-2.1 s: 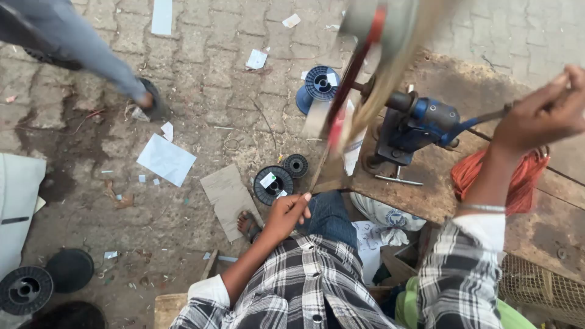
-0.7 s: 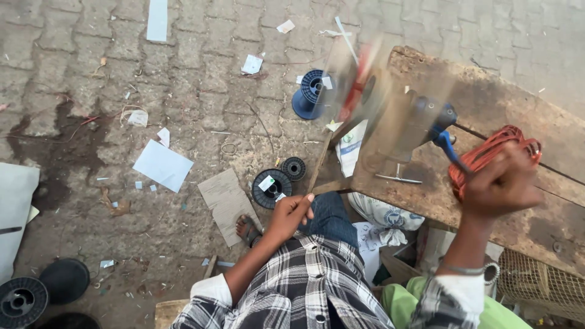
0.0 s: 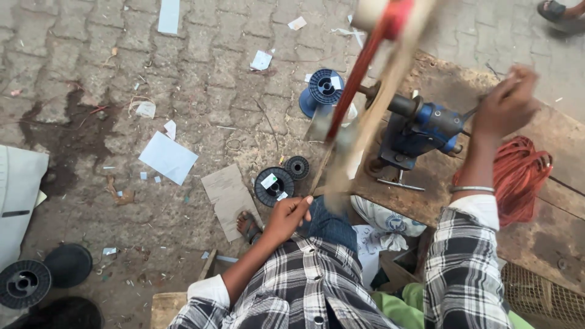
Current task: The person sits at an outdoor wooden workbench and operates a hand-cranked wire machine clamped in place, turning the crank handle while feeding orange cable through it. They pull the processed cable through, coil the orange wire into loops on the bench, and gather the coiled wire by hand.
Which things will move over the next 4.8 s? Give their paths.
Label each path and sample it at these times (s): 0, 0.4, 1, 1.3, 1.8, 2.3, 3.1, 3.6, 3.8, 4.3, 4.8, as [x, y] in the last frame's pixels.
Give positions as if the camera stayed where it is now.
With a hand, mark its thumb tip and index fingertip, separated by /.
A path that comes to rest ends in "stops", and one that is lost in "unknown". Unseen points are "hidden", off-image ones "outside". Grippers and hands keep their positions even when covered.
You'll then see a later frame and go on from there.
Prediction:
single copper wire coil: [362, 69] [356, 73] [352, 90] [361, 96] [359, 77] [357, 71] [354, 91] [349, 89] [345, 108] [350, 94] [333, 113]
crank handle with black grip: [486, 105] [448, 151] [461, 200] [507, 164] [489, 111] [434, 169] [515, 151] [472, 117] [451, 136] [449, 210] [510, 148]
wooden winding frame with two spools: [381, 91] [375, 94] [379, 100] [388, 110] [382, 98] [377, 97] [380, 103] [374, 102] [373, 115] [379, 105] [365, 117]
left hand: [309, 199]/[306, 219] [309, 197]/[307, 218] [308, 203]/[305, 222] [309, 206]/[306, 225] [308, 205]/[304, 224] [308, 206]/[304, 225] [306, 206]/[298, 227] [306, 204]/[299, 225] [305, 204]/[298, 224] [304, 203]/[296, 224] [297, 206]/[292, 227]
right hand: [516, 85]/[510, 73] [447, 126]/[448, 122] [485, 181]/[480, 171] [555, 144]/[554, 123] [516, 90]/[512, 81] [433, 160]/[435, 163] [563, 128]/[562, 111] [490, 95]/[486, 93] [446, 125]/[450, 125] [449, 187]/[447, 181] [562, 117]/[559, 106]

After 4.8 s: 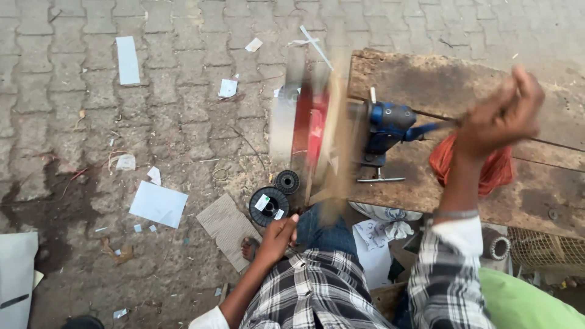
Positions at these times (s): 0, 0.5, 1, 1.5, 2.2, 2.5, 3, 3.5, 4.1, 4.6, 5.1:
single copper wire coil: [303, 123] [302, 104] [301, 97] [308, 94] [302, 94] [304, 89] [311, 90] [302, 74] [309, 134] [306, 122] [302, 110]
crank handle with black grip: [475, 119] [434, 95] [422, 171] [465, 159] [436, 87] [432, 114] [426, 122] [418, 128] [396, 142] stops
wooden winding frame with two spools: [335, 119] [332, 110] [330, 107] [337, 106] [329, 107] [330, 109] [339, 98] [330, 87] [343, 123] [337, 103] [334, 116]
left hand: [294, 217]/[294, 239] [296, 214]/[295, 236] [297, 213]/[295, 234] [302, 216]/[300, 237] [296, 209]/[296, 230] [294, 197]/[294, 218] [308, 170]/[307, 195] [283, 197]/[288, 221] [318, 149]/[325, 117] [322, 119]/[321, 106] [319, 122]/[320, 92]
right hand: [514, 80]/[510, 70] [434, 77]/[430, 76] [409, 157]/[409, 149] [494, 130]/[490, 121] [444, 61]/[437, 54] [431, 96]/[432, 91] [425, 107]/[425, 105] [355, 13]/outside [373, 133]/[378, 129] [281, 169]/[282, 144] [321, 75]/[312, 47]

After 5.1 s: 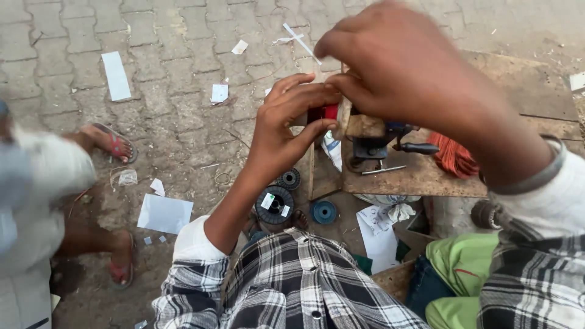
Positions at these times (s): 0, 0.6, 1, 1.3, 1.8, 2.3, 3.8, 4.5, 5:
single copper wire coil: [315, 113] hidden hidden hidden hidden hidden [296, 120] [296, 120] [277, 123]
wooden winding frame with two spools: [355, 119] [414, 46] stops
left hand: [335, 125]/[334, 95] [302, 102]/[309, 83] [291, 103]/[295, 88] [291, 107]/[295, 96] [285, 114]/[286, 95] [293, 122]/[288, 118] [359, 251]/[369, 251] [269, 125]/[263, 120] [303, 65]/[279, 83]
right hand: [338, 79]/[326, 53] [319, 99]/[314, 86] [300, 99]/[311, 99] [309, 112]/[312, 109] [303, 112]/[313, 111] [340, 158]/[349, 158] [454, 157]/[450, 161] [317, 209]/[317, 201] [290, 140]/[274, 136]

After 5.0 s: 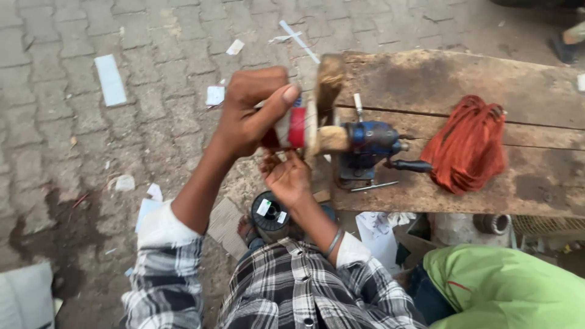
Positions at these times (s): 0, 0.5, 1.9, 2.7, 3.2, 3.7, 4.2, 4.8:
bundle of orange wire coils: [465, 145] [465, 145] [465, 145] [465, 145] [465, 145] [465, 145] [465, 145] [445, 126]
single copper wire coil: [271, 139] [257, 137] [494, 115] [541, 146] [540, 129] [546, 127] [520, 130] [502, 50]
left hand: [292, 92]/[269, 106] [243, 108]/[236, 81] [499, 149]/[518, 139] [533, 141]/[530, 141] [519, 131]/[529, 133] [510, 125]/[521, 124] [486, 122]/[508, 129] [476, 54]/[483, 45]
right hand: [289, 148]/[273, 144] [281, 157]/[278, 156] [510, 157]/[515, 146] [543, 146]/[543, 146] [548, 136]/[554, 132] [554, 126]/[554, 123] [531, 128]/[501, 133] [407, 103]/[434, 114]

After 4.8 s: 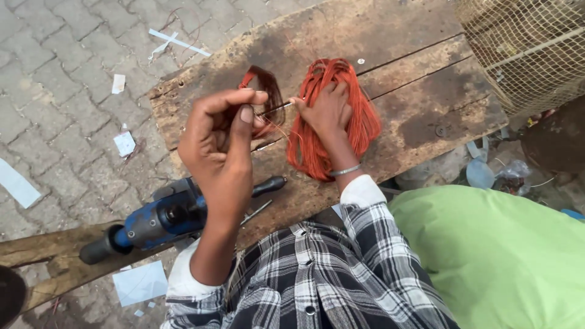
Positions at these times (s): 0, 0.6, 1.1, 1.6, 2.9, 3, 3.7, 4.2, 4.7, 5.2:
bundle of orange wire coils: [333, 119] [367, 113] [438, 126] [398, 144] [389, 158] [390, 156] [410, 151] [402, 156] [380, 161] [373, 167]
single copper wire coil: [259, 102] [271, 132] [333, 111] hidden hidden hidden hidden hidden hidden hidden
left hand: [246, 106]/[245, 95] [277, 112]/[265, 101] [361, 117]/[369, 117] [404, 155]/[398, 116] [376, 128]/[363, 128] [380, 148]/[368, 144] [402, 131]/[407, 124] [432, 192]/[431, 151] [407, 171]/[407, 162] [394, 181]/[391, 172]
right hand: [291, 99]/[331, 90] [357, 84]/[361, 82] [452, 116]/[447, 104] [413, 142]/[408, 117] [429, 133]/[413, 136] [432, 132]/[415, 137] [453, 150]/[424, 130] [446, 149]/[421, 151] [421, 159]/[414, 156] [411, 167]/[410, 161]

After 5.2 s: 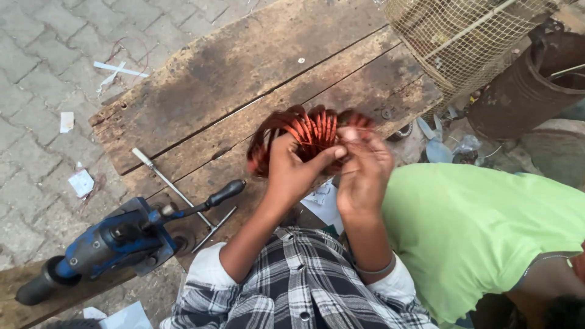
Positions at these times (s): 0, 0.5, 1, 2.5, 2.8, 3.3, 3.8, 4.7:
bundle of orange wire coils: [311, 135] [317, 138] [321, 140] [318, 149] [320, 145] [316, 142] [314, 137] [306, 132]
left hand: [338, 151]/[335, 142] [338, 152]/[334, 146] [341, 156]/[333, 144] [338, 167]/[338, 150] [335, 167]/[335, 148] [329, 163]/[332, 142] [325, 161]/[325, 130] [331, 144]/[324, 125]
right hand: [351, 135]/[350, 130] [359, 140]/[357, 135] [370, 143]/[364, 138] [348, 160]/[349, 153] [343, 159]/[346, 148] [329, 155]/[337, 142] [323, 142]/[330, 130] [338, 168]/[342, 147]

